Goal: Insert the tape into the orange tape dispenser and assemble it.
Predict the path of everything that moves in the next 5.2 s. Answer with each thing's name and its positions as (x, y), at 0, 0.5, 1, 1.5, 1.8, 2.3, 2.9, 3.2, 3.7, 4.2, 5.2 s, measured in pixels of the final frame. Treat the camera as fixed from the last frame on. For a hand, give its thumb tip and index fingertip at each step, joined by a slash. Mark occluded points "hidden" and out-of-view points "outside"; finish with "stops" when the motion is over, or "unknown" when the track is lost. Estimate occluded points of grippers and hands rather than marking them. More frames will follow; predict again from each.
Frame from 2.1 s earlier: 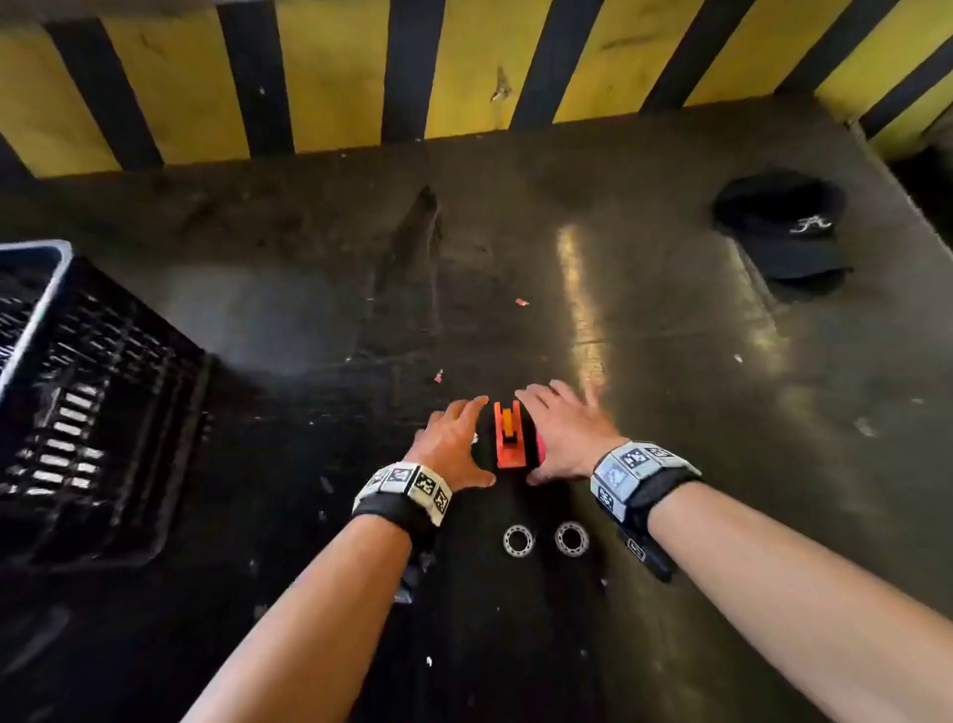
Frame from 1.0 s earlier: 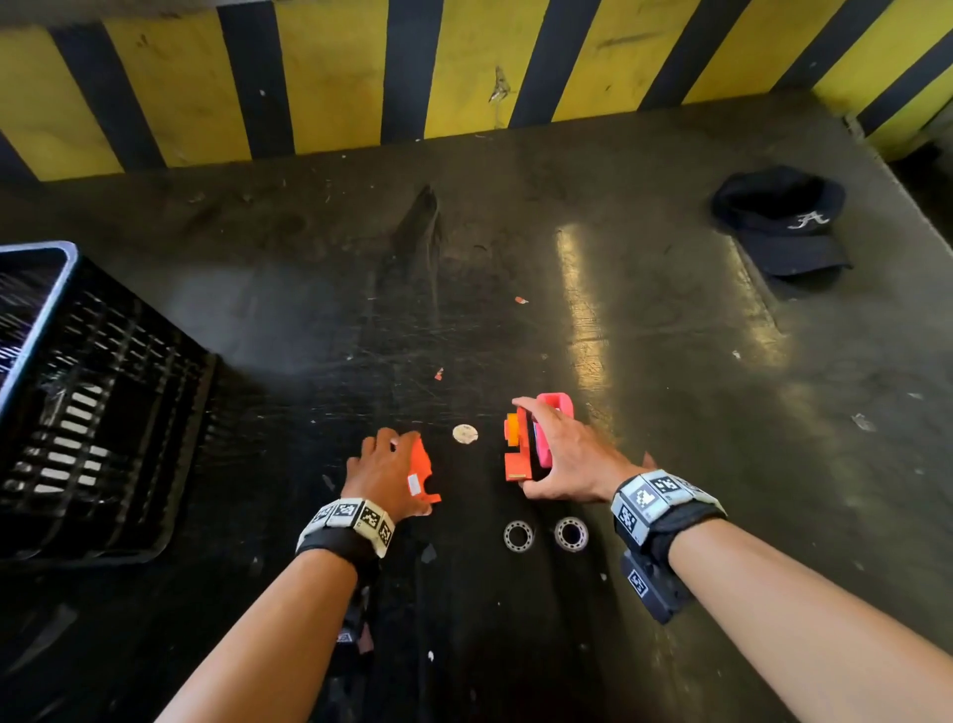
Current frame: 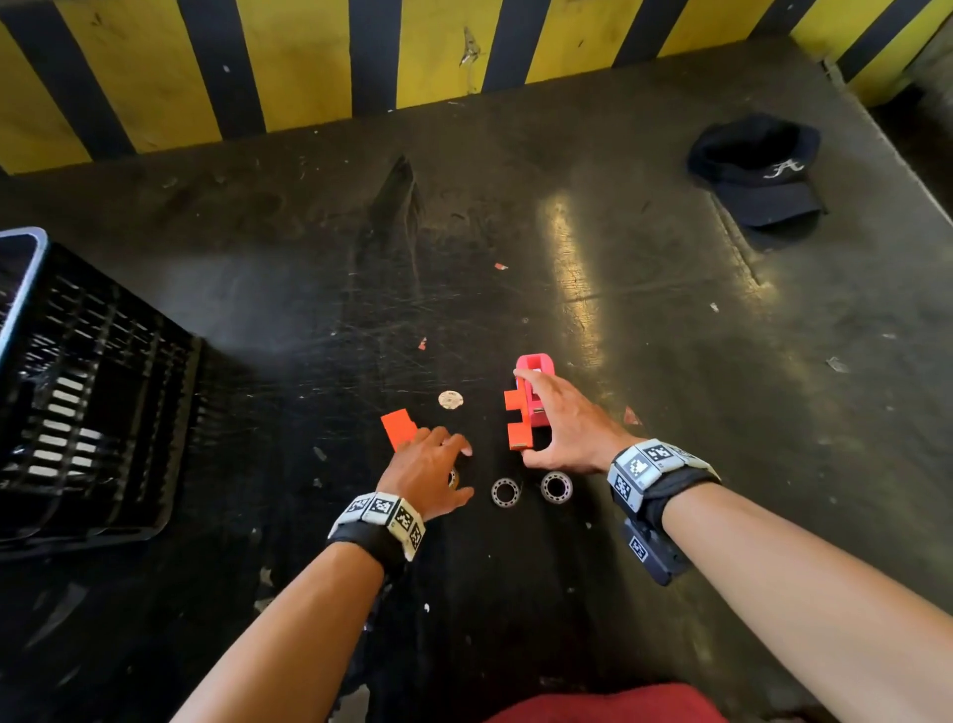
orange tape dispenser main half: (521, 414) (538, 410) (508, 419) (501, 425) (499, 431) (492, 432) (494, 434) (500, 419) (499, 406) (506, 417) (510, 401)
orange tape dispenser side half: (399, 429) (399, 429) (399, 429) (399, 429) (399, 429) (399, 429) (399, 429) (399, 429) (397, 437) (441, 430) (446, 418)
white tape roll: (505, 492) (499, 460) (483, 405) (491, 407) (491, 411) (482, 413) (485, 414) (492, 398) (492, 384) (499, 397) (503, 378)
left hand: (472, 488)/(469, 448) (505, 481)/(498, 450) (487, 425)/(488, 393) (488, 390)/(485, 398) (478, 382)/(486, 410) (473, 405)/(480, 406) (482, 396)/(485, 419) (434, 422)/(422, 382) (413, 468)/(394, 412) (472, 447)/(404, 428) (481, 436)/(476, 360)
right hand: (522, 454)/(520, 368) (540, 449)/(544, 363) (510, 457)/(501, 365) (501, 463)/(492, 378) (500, 466)/(494, 391) (496, 470)/(485, 392) (497, 472)/(488, 397) (499, 457)/(496, 386) (499, 441)/(496, 372) (505, 452)/(503, 383) (509, 426)/(503, 366)

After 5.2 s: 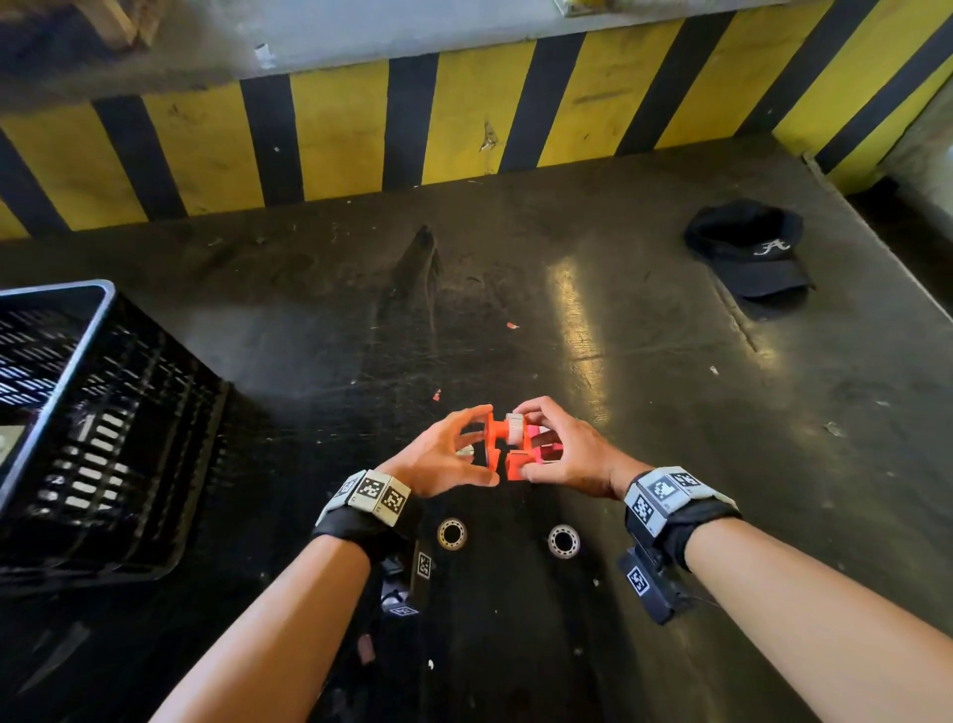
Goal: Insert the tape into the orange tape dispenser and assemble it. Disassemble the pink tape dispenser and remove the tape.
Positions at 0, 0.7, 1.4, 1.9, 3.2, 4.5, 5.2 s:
orange tape dispenser main half: (521, 452) (517, 456) (513, 460) (510, 467) (514, 469) (505, 440) (498, 446)
orange tape dispenser side half: (493, 444) (497, 451) (497, 461) (494, 470) (494, 474) (485, 435) (486, 445)
white tape roll: (515, 429) (509, 435) (507, 435) (502, 446) (503, 456) (495, 432) (490, 432)
left hand: (493, 484)/(489, 411) (499, 494)/(495, 417) (494, 452)/(496, 398) (501, 444)/(503, 429) (495, 483)/(498, 486) (496, 479)/(486, 389) (493, 489)/(473, 389)
right hand: (520, 475)/(516, 418) (515, 479)/(512, 425) (515, 490)/(511, 421) (510, 502)/(509, 424) (512, 501)/(514, 438) (505, 482)/(504, 405) (540, 479)/(529, 387)

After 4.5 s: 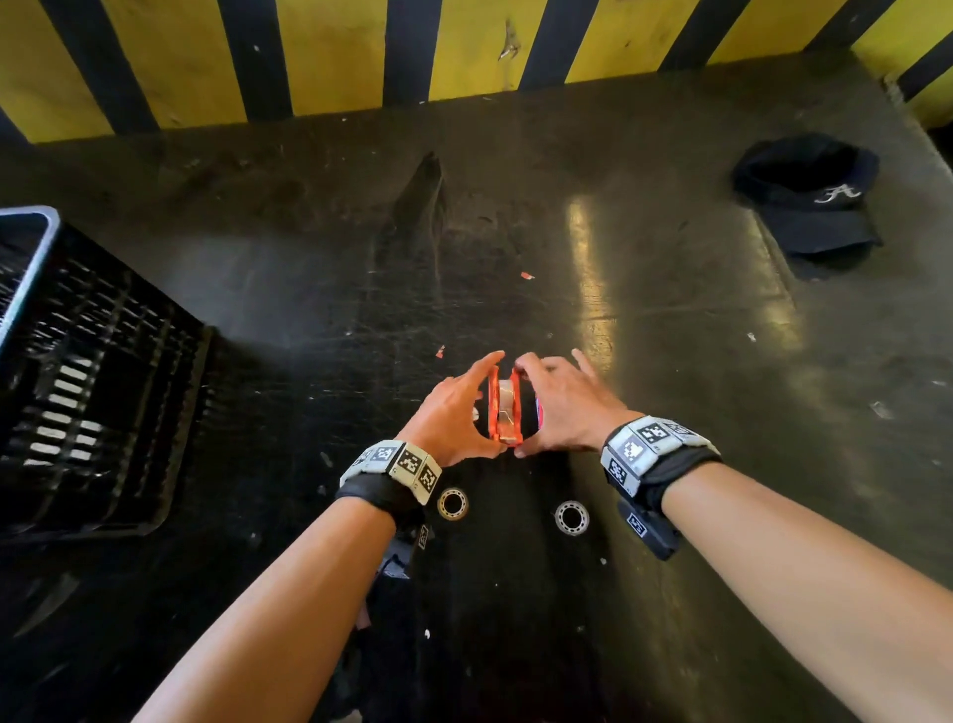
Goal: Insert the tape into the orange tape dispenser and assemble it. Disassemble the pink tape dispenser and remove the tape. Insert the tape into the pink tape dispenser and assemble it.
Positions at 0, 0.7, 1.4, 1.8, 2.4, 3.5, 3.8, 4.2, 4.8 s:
white tape roll: (572, 519) (572, 519) (572, 519) (572, 519) (572, 519) (572, 519) (572, 519) (568, 473) (532, 439)
pink tape dispenser: (539, 416) (556, 405) (555, 407) (547, 427) (562, 405) stops
white tape roll: hidden (560, 401) (548, 393) (542, 409) (525, 393) (511, 513) stops
small clear plastic spindle: hidden hidden hidden hidden hidden (560, 430) (575, 436) (588, 432) (547, 437)
left hand: (504, 454)/(496, 352) (500, 461)/(482, 349) (553, 410)/(551, 369) (547, 431)/(544, 391) (528, 411)/(528, 373) (516, 527)/(513, 496) (561, 531)/(577, 485) (576, 488)/(575, 460) (531, 438)/(532, 421)
right hand: (513, 457)/(516, 370) (551, 452)/(545, 349) (556, 454)/(555, 353) (548, 470)/(546, 369) (567, 448)/(564, 360) (565, 437)/(572, 432) (579, 443)/(588, 440) (594, 437)/(602, 435) (548, 443)/(551, 436)

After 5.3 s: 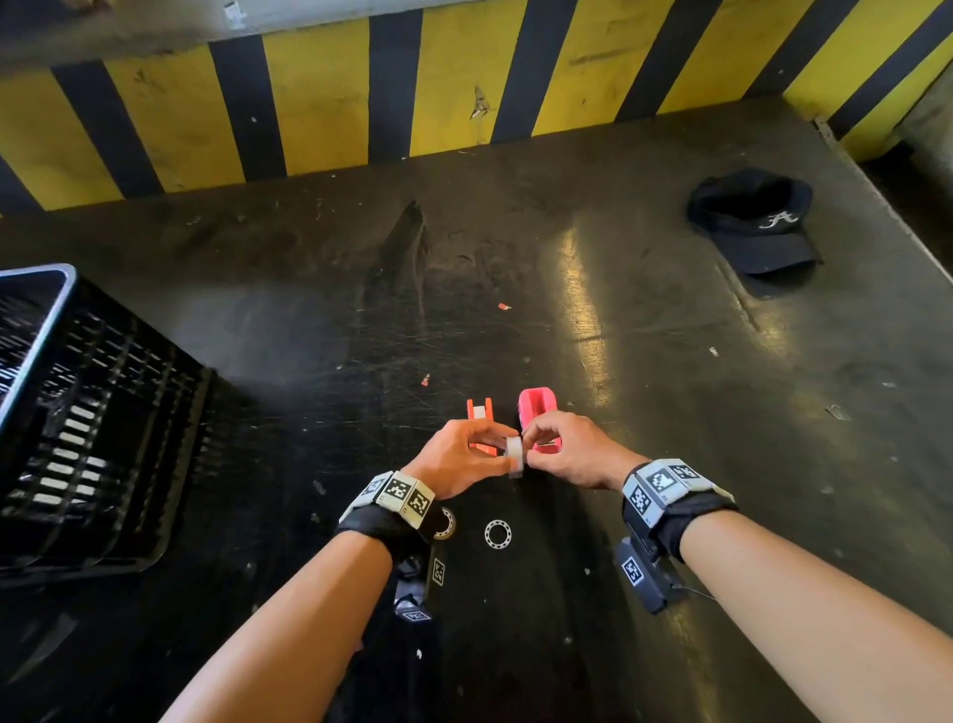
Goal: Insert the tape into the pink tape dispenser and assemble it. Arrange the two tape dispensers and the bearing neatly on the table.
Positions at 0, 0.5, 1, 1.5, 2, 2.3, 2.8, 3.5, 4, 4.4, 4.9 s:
white tape roll: (514, 455) (509, 445) (509, 410) (512, 412) (515, 416) (513, 410) (511, 413) (514, 413) (516, 404) (529, 408) (532, 416)
pink tape dispenser: (538, 414) (538, 422) (526, 426) (522, 428) (518, 428) (514, 423) (512, 425) (513, 426) (516, 417) (529, 417) (529, 424)
left hand: (517, 465)/(517, 437) (508, 456)/(508, 431) (506, 414)/(509, 397) (509, 415)/(508, 394) (514, 422)/(515, 402) (515, 407)/(503, 381) (505, 432)/(504, 398) (507, 433)/(509, 427) (508, 453)/(519, 447) (437, 440)/(457, 448) (440, 547)/(446, 494)
right hand: (524, 461)/(522, 451) (539, 449)/(536, 402) (529, 470)/(521, 386) (522, 476)/(517, 378) (521, 474)/(516, 384) (515, 469)/(512, 387) (512, 472)/(508, 391) (515, 472)/(512, 394) (512, 461)/(514, 386) (532, 463)/(528, 376) (534, 475)/(531, 382)

